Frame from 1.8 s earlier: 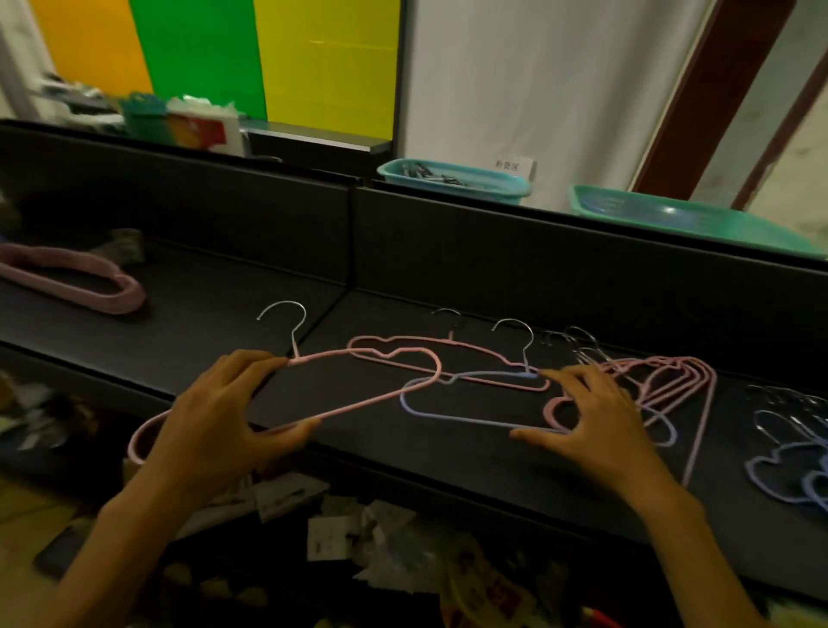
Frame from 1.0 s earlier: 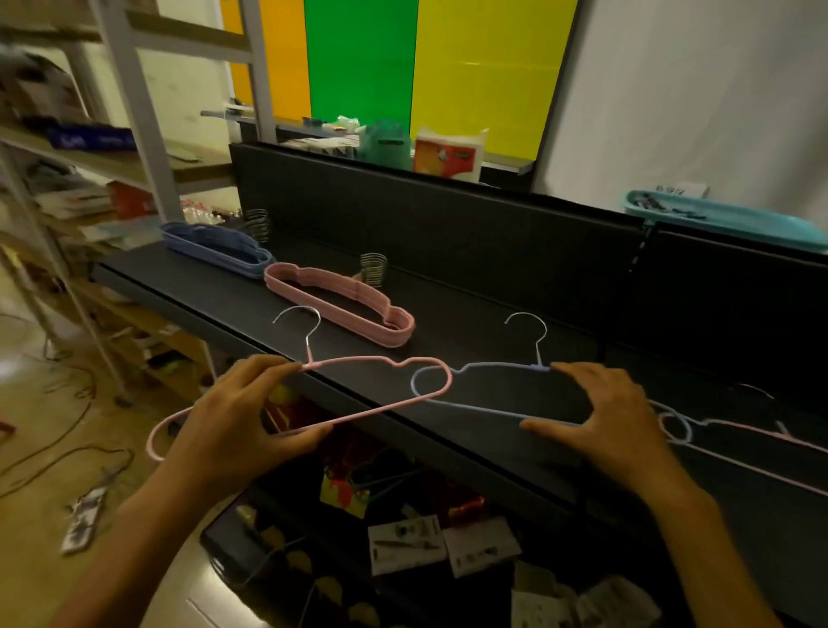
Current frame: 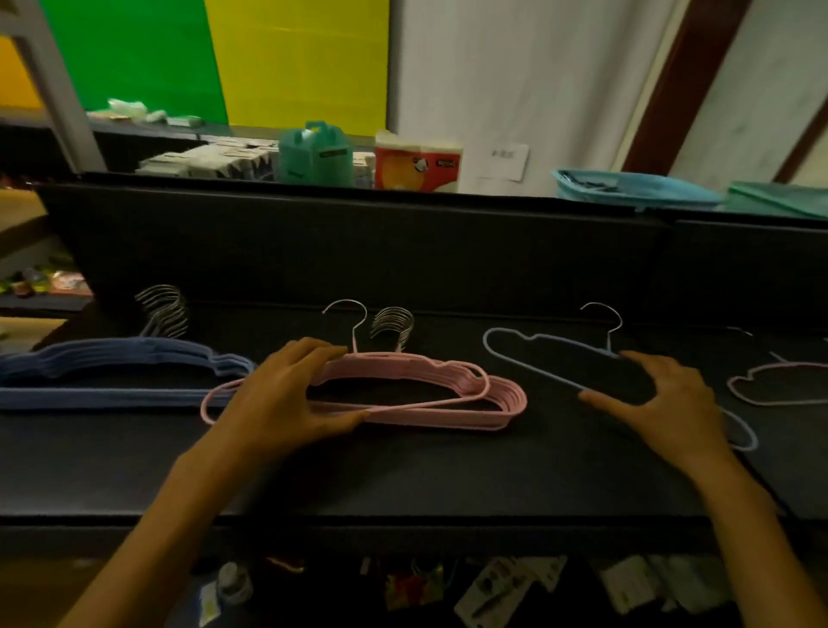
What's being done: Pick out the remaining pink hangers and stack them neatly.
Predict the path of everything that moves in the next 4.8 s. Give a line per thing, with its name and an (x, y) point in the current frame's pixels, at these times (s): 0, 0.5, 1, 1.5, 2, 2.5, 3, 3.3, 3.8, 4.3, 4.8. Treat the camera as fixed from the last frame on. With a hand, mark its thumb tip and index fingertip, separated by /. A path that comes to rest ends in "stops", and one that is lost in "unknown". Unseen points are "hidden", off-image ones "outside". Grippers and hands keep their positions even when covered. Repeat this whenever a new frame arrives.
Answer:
pink hanger: (349, 385) (384, 376) (390, 382) stops
blue hanger: (615, 381) (621, 386) (605, 378) (606, 380) (604, 380) (531, 353) (322, 342) (187, 357) (110, 365) (101, 364) (102, 364)
left hand: (366, 415)/(353, 339) (394, 403)/(390, 332) (400, 409)/(398, 336) (404, 409)/(400, 333) (404, 411)/(401, 333) (314, 368)/(302, 311) (83, 384)/(67, 326) outside outside outside outside
right hand: (585, 397)/(624, 352) (596, 403)/(635, 363) (580, 396)/(617, 351) (582, 399)/(618, 355) (580, 401)/(616, 356) (509, 383)/(540, 321) (295, 373)/(340, 303) (152, 386)/(217, 319) (81, 392)/(150, 326) (71, 392)/(139, 327) (69, 395)/(142, 325)

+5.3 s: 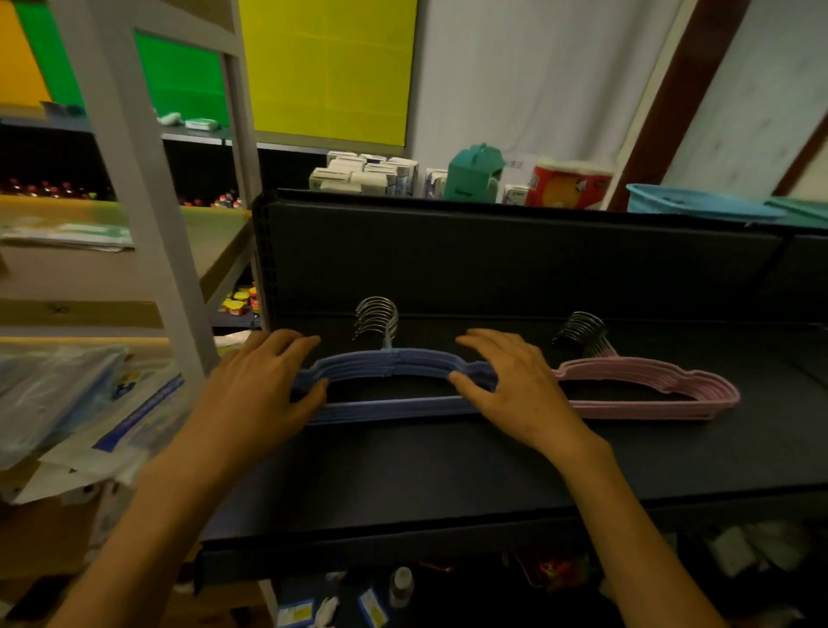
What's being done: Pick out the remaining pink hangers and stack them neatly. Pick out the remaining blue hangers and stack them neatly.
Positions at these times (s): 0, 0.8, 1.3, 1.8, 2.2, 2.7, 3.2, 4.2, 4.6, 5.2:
left hand: (328, 380)/(321, 326) outside/(803, 397) outside outside outside outside outside outside outside outside
right hand: (449, 372)/(456, 327) outside outside outside outside outside outside outside outside outside

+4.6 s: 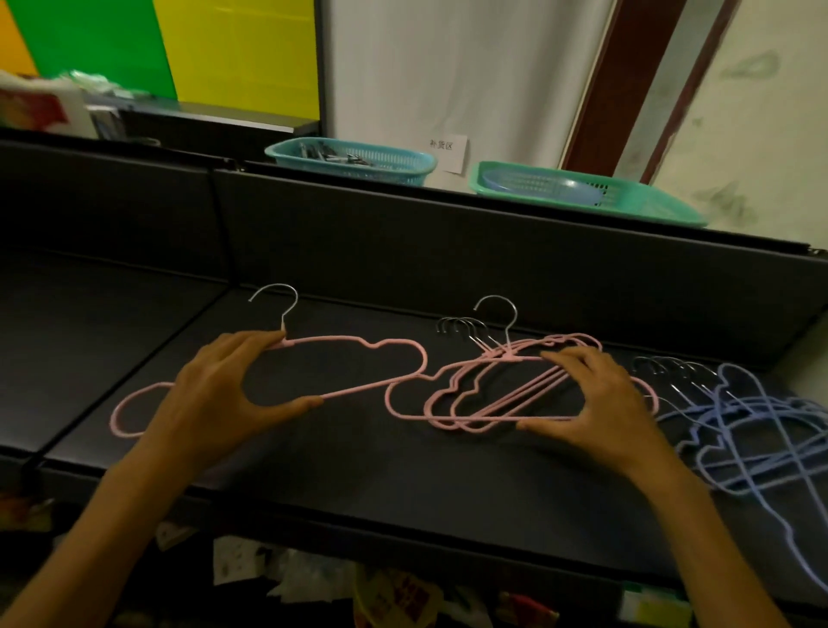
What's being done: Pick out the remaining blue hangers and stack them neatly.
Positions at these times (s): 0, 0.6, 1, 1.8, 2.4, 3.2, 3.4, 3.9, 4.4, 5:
pink hanger: (276, 377) outside outside outside outside outside outside outside outside hidden
pink hanger: (520, 391) (293, 399) (107, 359) (72, 282) (47, 296) (64, 298) (66, 300) (73, 303) (29, 292) outside
pink hanger: (307, 370) (504, 381) stops
left hand: (309, 404)/(285, 335) outside outside outside outside outside outside outside outside outside
right hand: (522, 423)/(543, 348) (234, 445)/(300, 360) outside/(89, 320) outside/(37, 249) outside outside/(4, 267) outside/(3, 268) outside/(2, 268) outside outside

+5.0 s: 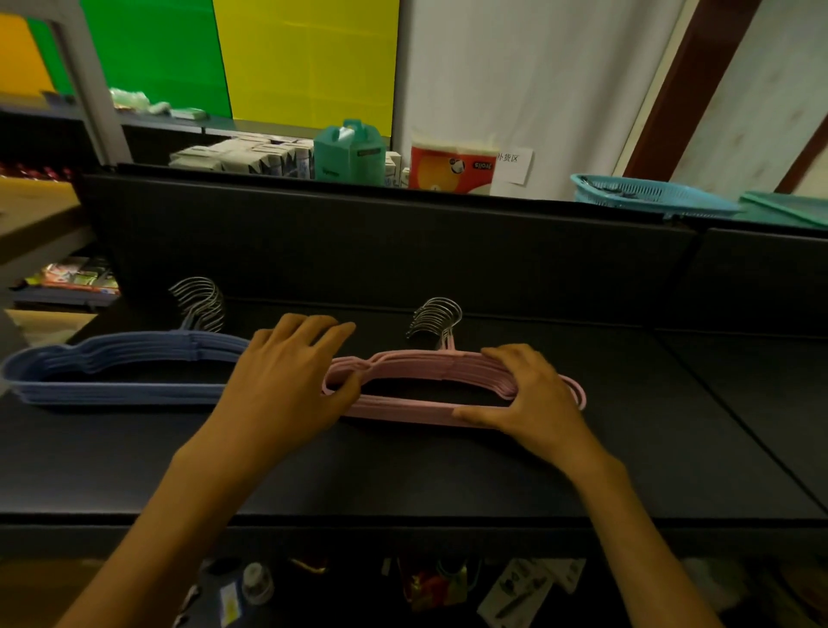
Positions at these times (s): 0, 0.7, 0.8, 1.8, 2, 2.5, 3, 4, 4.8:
left hand: (366, 375)/(356, 309) (368, 373)/(359, 306) (367, 372)/(358, 305) (402, 370)/(390, 306) (455, 377)/(443, 317) (775, 443)/(752, 370) outside outside outside
right hand: (457, 412)/(482, 345) (455, 410)/(476, 342) (455, 411)/(475, 342) (491, 386)/(498, 336) (587, 393)/(588, 356) outside outside outside outside

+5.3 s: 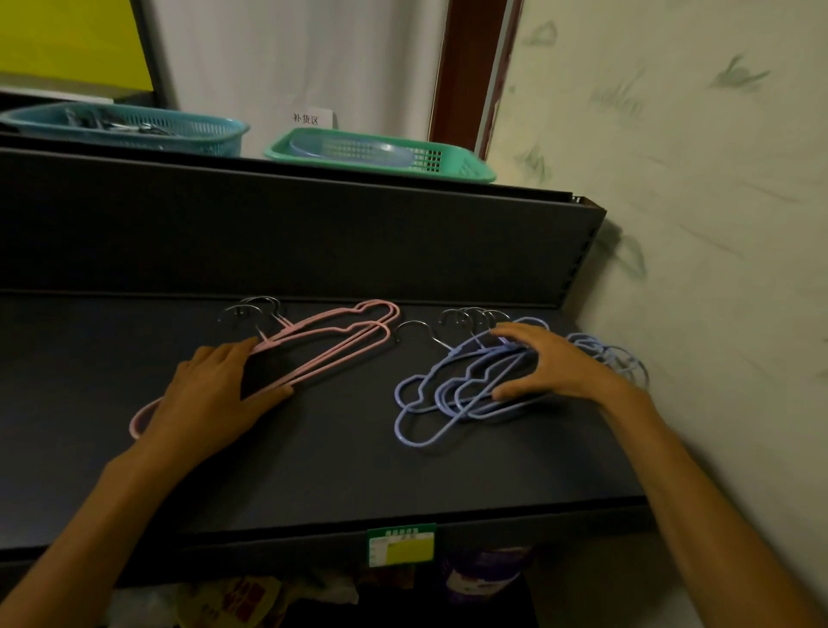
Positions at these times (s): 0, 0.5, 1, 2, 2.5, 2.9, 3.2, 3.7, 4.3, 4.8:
pink hanger: (268, 369) (264, 366) (52, 419) outside hidden outside outside outside outside outside
blue hanger: (472, 379) (467, 375) (464, 369) outside outside outside outside outside outside outside
left hand: (292, 385)/(259, 329) (286, 389)/(253, 324) (249, 400)/(215, 325) outside unknown
right hand: (492, 392)/(490, 329) (483, 392)/(472, 333) (467, 396)/(482, 329) outside outside outside outside outside outside outside

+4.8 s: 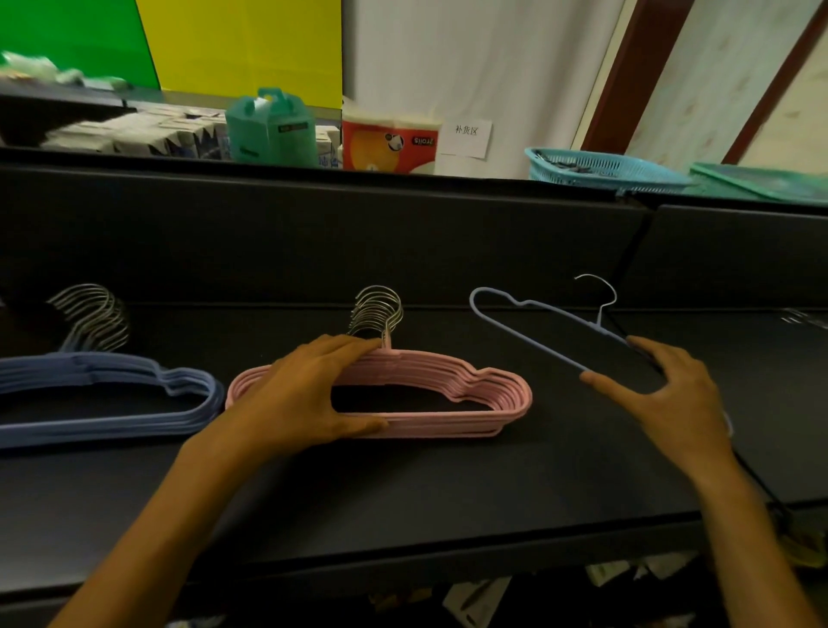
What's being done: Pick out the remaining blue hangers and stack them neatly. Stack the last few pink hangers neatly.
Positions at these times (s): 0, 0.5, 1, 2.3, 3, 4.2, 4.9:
blue hanger: (599, 355) (600, 355) (536, 346) outside outside (38, 425) hidden
left hand: (387, 423)/(389, 330) (391, 423)/(388, 330) (307, 387)/(288, 318) outside outside (378, 482)/(388, 398) outside
right hand: (587, 383)/(628, 336) (589, 383)/(628, 338) (528, 379)/(560, 313) outside/(94, 340) (3, 428)/(87, 339) (574, 544)/(604, 476) outside

